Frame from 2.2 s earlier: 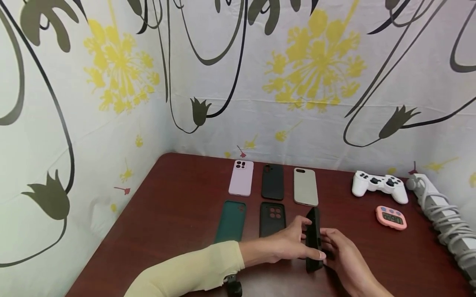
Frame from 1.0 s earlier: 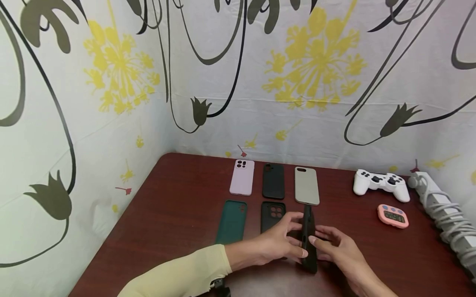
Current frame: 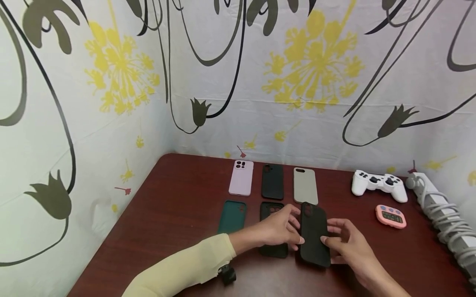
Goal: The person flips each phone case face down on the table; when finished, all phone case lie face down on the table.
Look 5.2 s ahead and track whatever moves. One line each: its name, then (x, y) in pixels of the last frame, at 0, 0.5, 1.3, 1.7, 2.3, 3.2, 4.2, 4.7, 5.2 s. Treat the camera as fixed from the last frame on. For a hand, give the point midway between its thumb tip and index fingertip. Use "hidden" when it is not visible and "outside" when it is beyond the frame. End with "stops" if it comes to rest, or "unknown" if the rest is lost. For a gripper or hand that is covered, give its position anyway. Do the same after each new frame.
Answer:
left hand: (308, 226) (306, 225) (307, 225) (308, 226) (308, 227) (264, 215) (268, 221) (272, 222) (278, 222)
right hand: (329, 227) (326, 229) (326, 230) (326, 230) (327, 230) (310, 221) (290, 227) (299, 222) (293, 218)

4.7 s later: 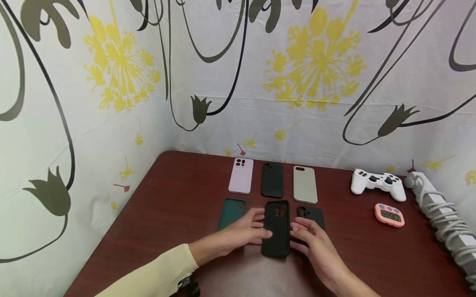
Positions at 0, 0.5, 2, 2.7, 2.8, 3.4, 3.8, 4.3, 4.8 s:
dark gray phone case with printed design: (276, 229) (275, 226) (261, 223) (267, 223) stops
left hand: (272, 220) (278, 220) (263, 216) (261, 216) (262, 216) (263, 219) stops
right hand: (299, 220) (293, 216) (270, 226) (280, 223) (283, 223) (286, 221) (284, 223) (283, 227) (282, 226)

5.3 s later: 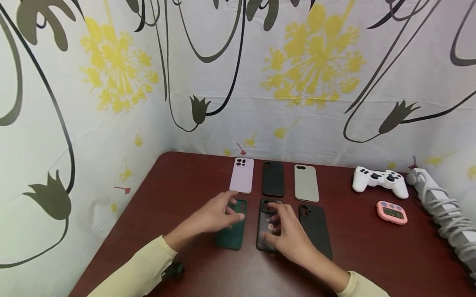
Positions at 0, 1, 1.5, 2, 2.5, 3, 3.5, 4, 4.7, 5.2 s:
left hand: (245, 205) (228, 208) (231, 208) (237, 210) (240, 213) (236, 211) (230, 211) stops
right hand: (269, 219) (246, 221) (251, 214) (255, 210) (247, 212) (240, 216) (233, 219) (234, 221) (246, 220) (245, 220)

